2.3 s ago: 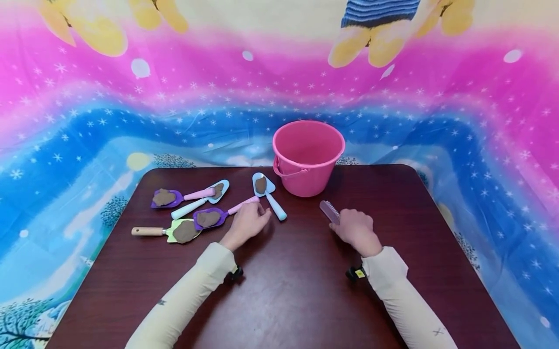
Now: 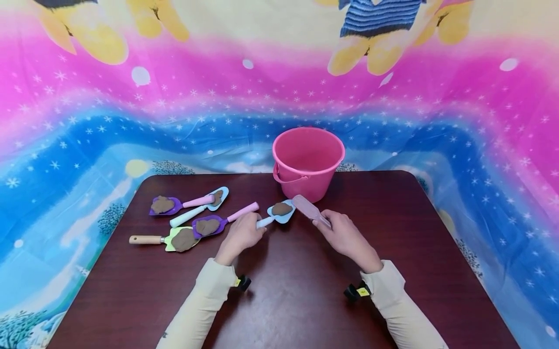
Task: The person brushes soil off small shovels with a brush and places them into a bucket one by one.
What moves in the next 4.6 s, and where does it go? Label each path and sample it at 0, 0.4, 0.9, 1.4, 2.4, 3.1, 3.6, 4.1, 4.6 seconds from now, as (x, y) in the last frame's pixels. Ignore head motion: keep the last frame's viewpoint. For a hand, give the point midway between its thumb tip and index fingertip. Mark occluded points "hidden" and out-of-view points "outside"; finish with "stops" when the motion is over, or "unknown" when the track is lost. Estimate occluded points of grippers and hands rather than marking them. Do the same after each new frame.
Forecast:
mauve cleaning brush: (315, 214) (303, 210) (291, 212) (290, 213) (296, 212) (301, 210) (305, 209) (294, 212) (287, 218)
brown soil clump: (280, 208) (289, 209) (296, 202) (292, 201) stops
left hand: (267, 229) (276, 228) (276, 222) (270, 224) (268, 223) stops
right hand: (318, 224) (306, 223) (294, 225) (294, 227) (301, 228) (306, 226) (309, 225) (300, 228) (292, 233)

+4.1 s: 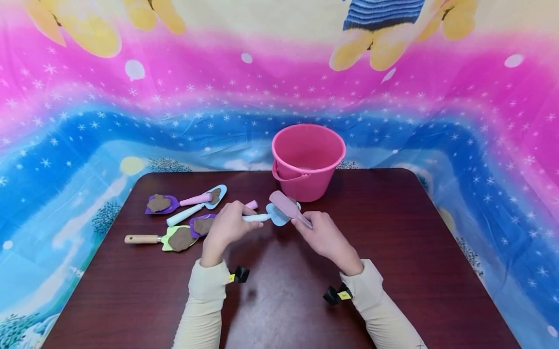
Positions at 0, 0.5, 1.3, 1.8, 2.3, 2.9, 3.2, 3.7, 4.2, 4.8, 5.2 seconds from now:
mauve cleaning brush: (293, 211) (287, 218) (298, 211) (302, 208) (288, 213) (294, 210) (304, 206) (305, 203) (287, 214) (294, 209) (305, 204)
brown soil clump: (291, 203) (289, 202) (297, 198) (345, 219) stops
right hand: (300, 228) (292, 233) (304, 227) (306, 224) (292, 230) (299, 227) (311, 221) (312, 220) (294, 230) (302, 226) (312, 220)

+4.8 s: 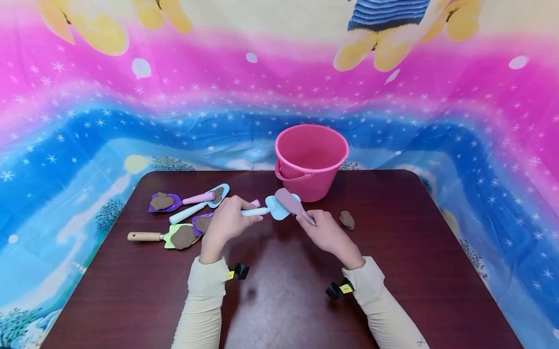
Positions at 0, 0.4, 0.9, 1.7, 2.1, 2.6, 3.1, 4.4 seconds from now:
light blue toy shovel: (269, 209) (268, 209) (265, 209) (264, 212) (263, 215) (266, 215) (273, 219) (279, 202)
mauve cleaning brush: (297, 208) (308, 204) (314, 202) (316, 201) (316, 201) (314, 203) (312, 202) (306, 198)
left hand: (263, 216) (260, 215) (257, 215) (259, 219) (258, 226) (259, 225) (265, 230) (273, 217)
right hand: (305, 225) (315, 219) (322, 218) (323, 218) (322, 218) (319, 219) (318, 219) (314, 217)

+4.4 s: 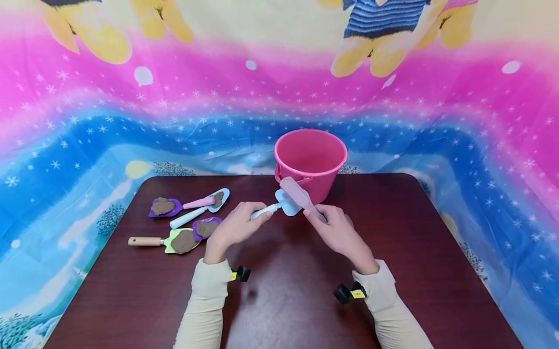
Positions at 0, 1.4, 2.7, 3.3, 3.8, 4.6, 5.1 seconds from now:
light blue toy shovel: (279, 206) (277, 202) (270, 201) (271, 203) (272, 201) (267, 200) (266, 199)
mauve cleaning brush: (305, 201) (301, 201) (309, 196) (288, 207) (294, 203) (306, 196) (312, 194)
left hand: (273, 220) (273, 215) (265, 215) (268, 215) (267, 214) (261, 213) (260, 212)
right hand: (313, 220) (307, 219) (314, 215) (296, 226) (302, 223) (312, 216) (316, 212)

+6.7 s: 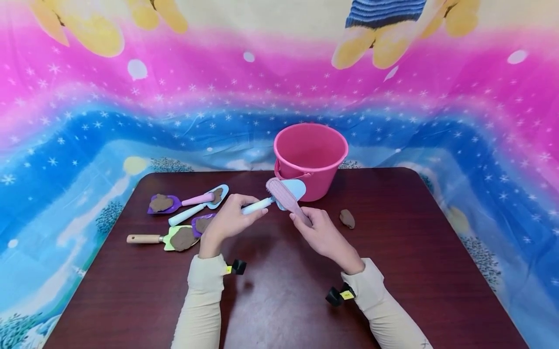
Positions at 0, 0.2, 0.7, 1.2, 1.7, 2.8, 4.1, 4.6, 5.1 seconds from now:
light blue toy shovel: (272, 200) (271, 200) (271, 199) (267, 198) (262, 196) (271, 199) (263, 197) (261, 196) (256, 195)
mauve cleaning brush: (290, 203) (290, 203) (291, 201) (299, 197) (306, 192) (290, 202) (304, 193) (309, 192) (310, 192)
left hand: (268, 212) (268, 213) (266, 211) (262, 210) (259, 208) (266, 212) (258, 209) (257, 208) (253, 207)
right hand: (297, 222) (296, 223) (300, 223) (306, 219) (313, 214) (296, 224) (309, 216) (313, 213) (316, 212)

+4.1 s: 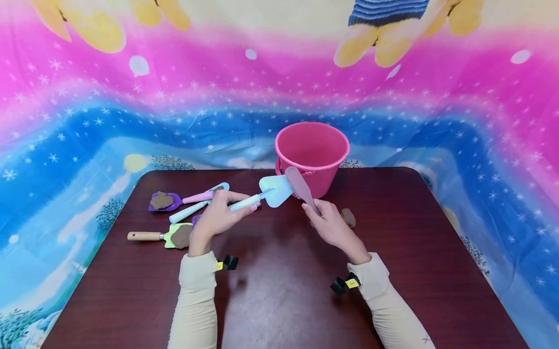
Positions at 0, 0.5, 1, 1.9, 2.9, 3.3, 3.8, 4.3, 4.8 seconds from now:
light blue toy shovel: (264, 195) (262, 194) (257, 193) (269, 170) (290, 147) (290, 146) (288, 145) (288, 149) (289, 153)
mauve cleaning brush: (305, 192) (310, 190) (312, 190) (316, 209) (318, 215) (317, 215) (316, 218) stops
left hand: (259, 207) (259, 206) (254, 205) (265, 181) (286, 156) (288, 151) (287, 148) (290, 147) (292, 150)
right hand: (310, 214) (314, 211) (317, 211) (326, 227) (328, 231) stops

